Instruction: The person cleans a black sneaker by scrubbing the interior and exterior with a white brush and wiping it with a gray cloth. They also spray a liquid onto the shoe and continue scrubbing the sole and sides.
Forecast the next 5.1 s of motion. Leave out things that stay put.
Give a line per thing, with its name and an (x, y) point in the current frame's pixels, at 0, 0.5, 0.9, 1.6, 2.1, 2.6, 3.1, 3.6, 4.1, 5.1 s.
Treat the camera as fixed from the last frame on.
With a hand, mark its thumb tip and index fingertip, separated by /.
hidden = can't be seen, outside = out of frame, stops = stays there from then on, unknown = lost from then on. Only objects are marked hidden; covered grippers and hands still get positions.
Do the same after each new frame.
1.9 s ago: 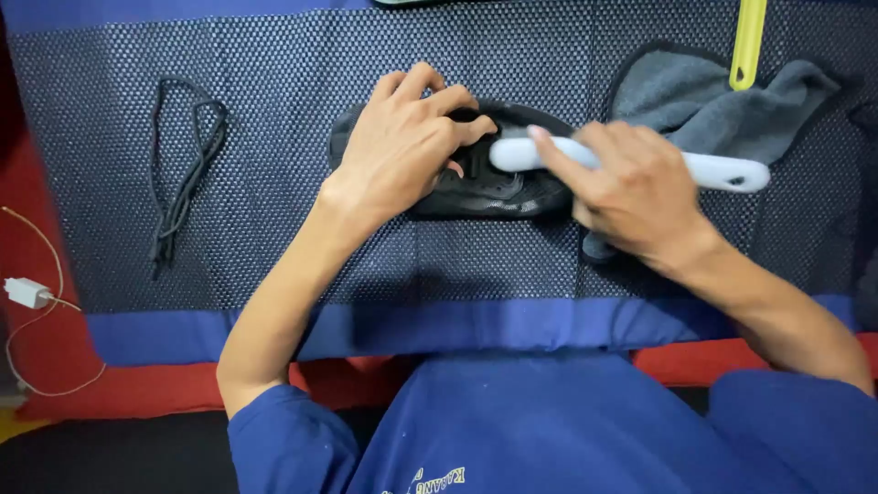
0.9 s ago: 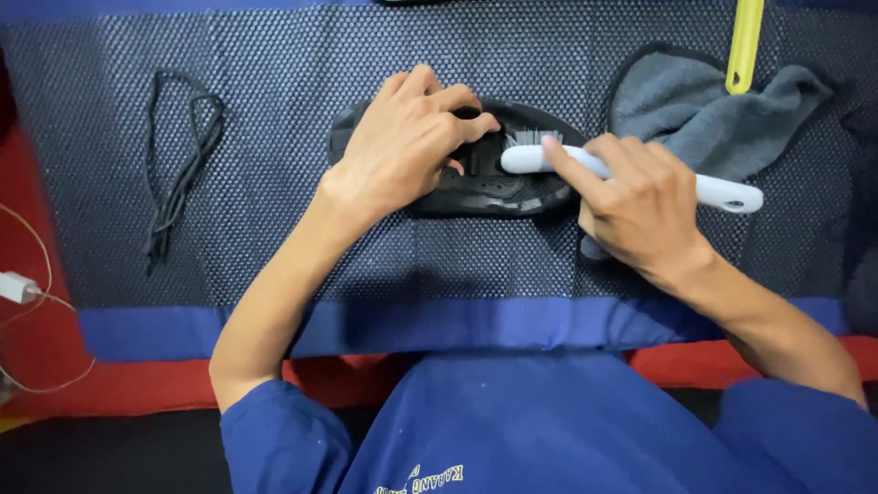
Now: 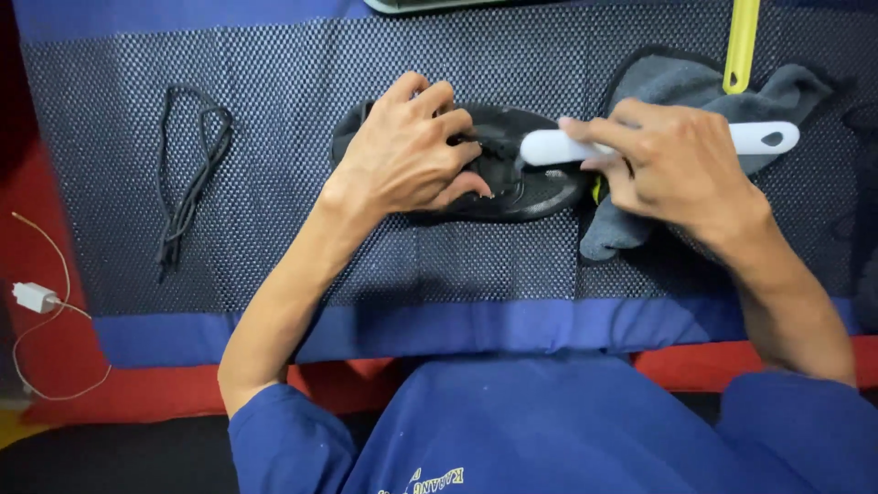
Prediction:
white scrub brush: (658, 141) (647, 126) (639, 148) (604, 141) (656, 126) (607, 124) (607, 133) (615, 117) (633, 95) (591, 161)
left hand: (495, 188)/(466, 150) (498, 195)/(447, 158) (498, 234)/(454, 157) (490, 237)/(491, 260) (490, 201)/(489, 227) (483, 210)/(484, 213) (483, 212)/(483, 200) (480, 211)/(482, 194) (463, 204)/(464, 221) (422, 189)/(436, 114)
right hand: (593, 155)/(568, 127) (589, 157)/(547, 129) (579, 183)/(543, 162) (547, 181)/(511, 160) (583, 160)/(550, 127) (549, 142)/(508, 113) (546, 164)/(511, 150) (562, 157)/(517, 149) (561, 136)/(531, 105) (531, 193)/(486, 162)

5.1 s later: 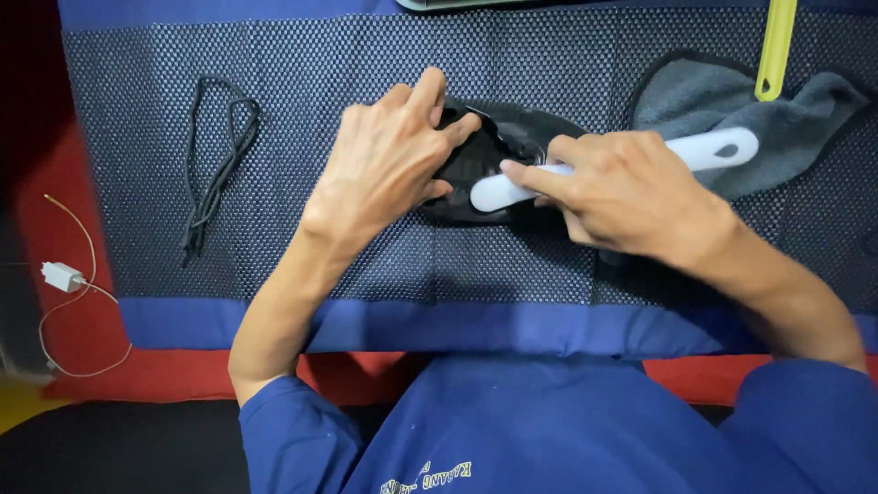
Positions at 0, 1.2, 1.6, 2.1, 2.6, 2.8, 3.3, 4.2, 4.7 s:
white scrub brush: (615, 169) (611, 147) (582, 159) (563, 153) (541, 178) (527, 166) (586, 163) (541, 158) (554, 172)
left hand: (444, 191)/(462, 117) (454, 226)/(458, 141) (450, 237)/(463, 129) (437, 237)/(454, 120) (440, 232)/(445, 119) (442, 231)/(445, 121) (442, 231)/(442, 111) stops
right hand: (552, 199)/(508, 166) (551, 167)/(514, 133) (535, 180)/(490, 137) (502, 165)/(475, 137) (507, 204)/(456, 154) (486, 178)/(449, 127) (522, 186)/(489, 139) (504, 179)/(450, 132) (510, 172)/(471, 127)

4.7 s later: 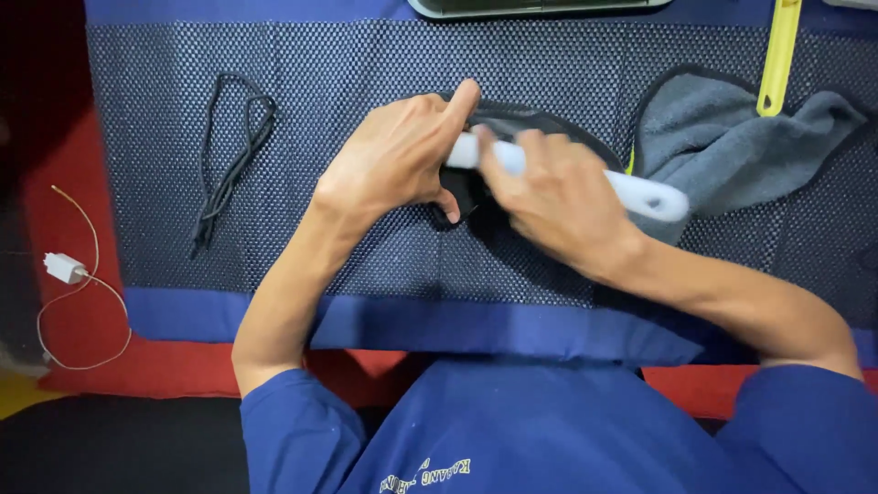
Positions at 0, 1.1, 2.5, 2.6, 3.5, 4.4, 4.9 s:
white scrub brush: (562, 176) (527, 159) (593, 170) (550, 155) (583, 160) (599, 160) (566, 158)
left hand: (449, 228)/(456, 114) (450, 228)/(460, 107) (446, 231)/(468, 104) (444, 233)/(468, 106) (447, 235)/(464, 112) (444, 232)/(470, 97) (452, 227)/(458, 119)
right hand: (520, 174)/(484, 129) (472, 163)/(469, 151) (532, 180)/(509, 151) (493, 170)/(474, 149) (523, 180)/(499, 151) (531, 183)/(522, 155) (517, 182)/(486, 151)

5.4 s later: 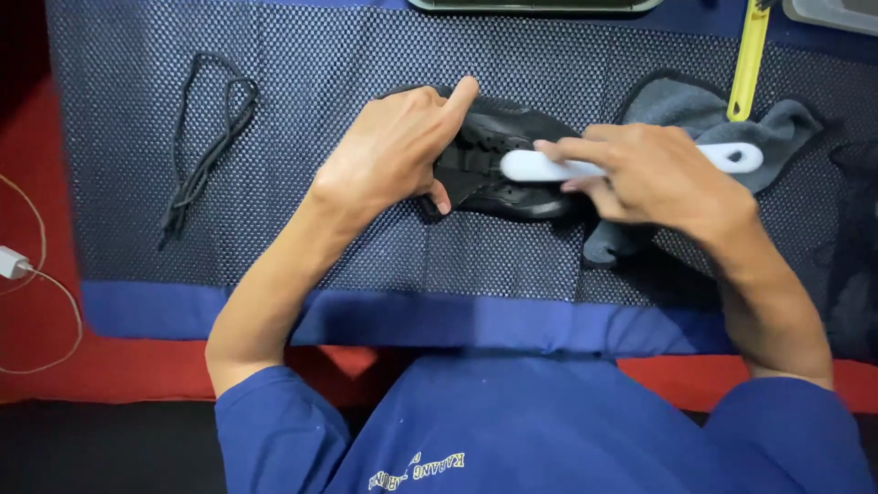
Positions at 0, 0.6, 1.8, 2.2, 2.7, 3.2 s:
white scrub brush: (631, 162) (579, 156) (623, 162) (604, 146) (624, 146) (627, 136)
right hand: (585, 183)/(547, 149) (527, 178)/(496, 145) (559, 186)/(524, 147) (541, 173)/(512, 132) (563, 165)/(529, 130) (563, 159)/(531, 121)

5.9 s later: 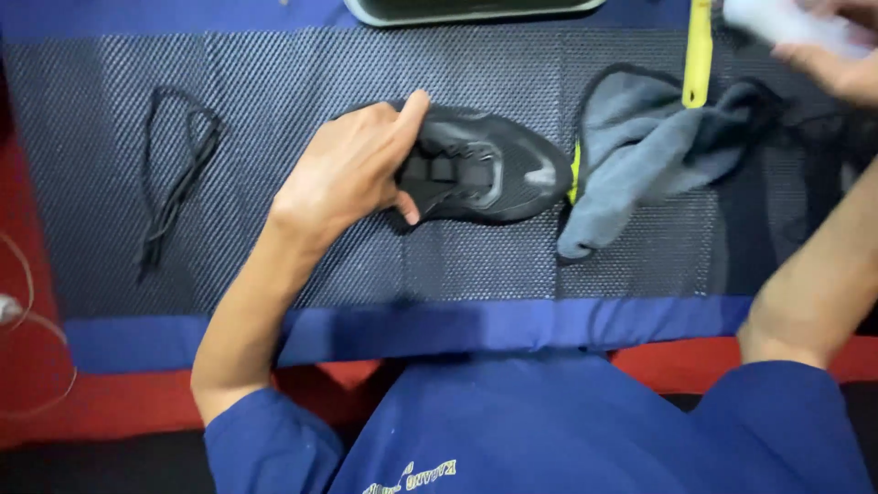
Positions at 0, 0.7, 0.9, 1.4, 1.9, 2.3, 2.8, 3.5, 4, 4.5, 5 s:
white scrub brush: (816, 30) (586, 139) (582, 140) (538, 152) (518, 147) (502, 150) (530, 164) (551, 137) (517, 132) (558, 132) (600, 139)
left hand: (415, 226)/(407, 118) (414, 226)/(406, 118) (412, 227)/(409, 115) (408, 230)/(409, 120) (409, 233)/(406, 124) (409, 233)/(409, 118) (410, 229)/(409, 120) (412, 230)/(408, 129) (411, 225)/(397, 114) (410, 225)/(394, 113) (410, 225)/(393, 128)
right hand: (783, 46)/(817, 21) (539, 170)/(492, 147) (543, 170)/(493, 146) (489, 183)/(450, 158) (461, 176)/(433, 139) (462, 172)/(427, 143) (482, 190)/(450, 163) (497, 160)/(471, 121) (473, 149)/(443, 114) (508, 153)/(475, 119) (540, 167)/(520, 123)

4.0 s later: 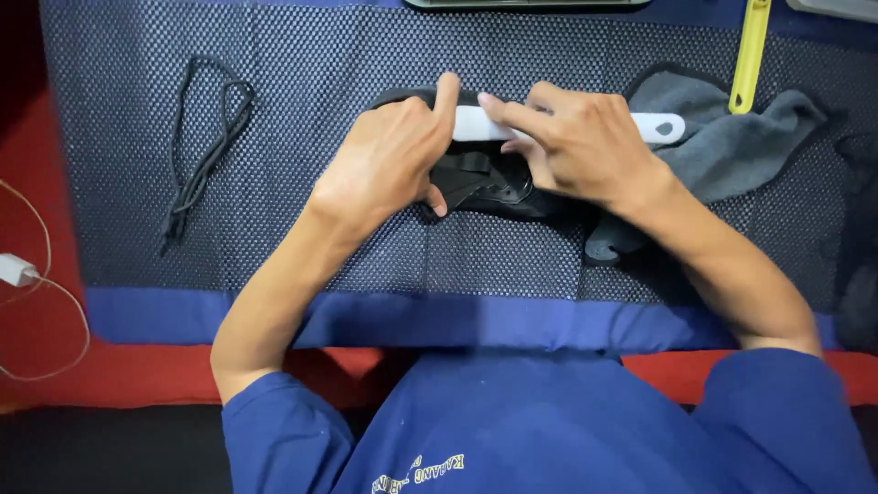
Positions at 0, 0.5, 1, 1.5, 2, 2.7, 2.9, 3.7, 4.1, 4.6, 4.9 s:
white scrub brush: (560, 126) (603, 130) (645, 139) (599, 131) (581, 123) (565, 117) (628, 121) (580, 117) (562, 112) (645, 115) (608, 122)
right hand: (511, 142)/(485, 103) (548, 148)/(517, 111) (579, 165)/(562, 118) (531, 146)/(521, 120) (514, 140)/(510, 115) (501, 141)/(503, 117) (559, 146)/(558, 118) (517, 140)/(487, 111) (513, 139)/(479, 109) (603, 146)/(556, 120) (568, 148)/(522, 120)

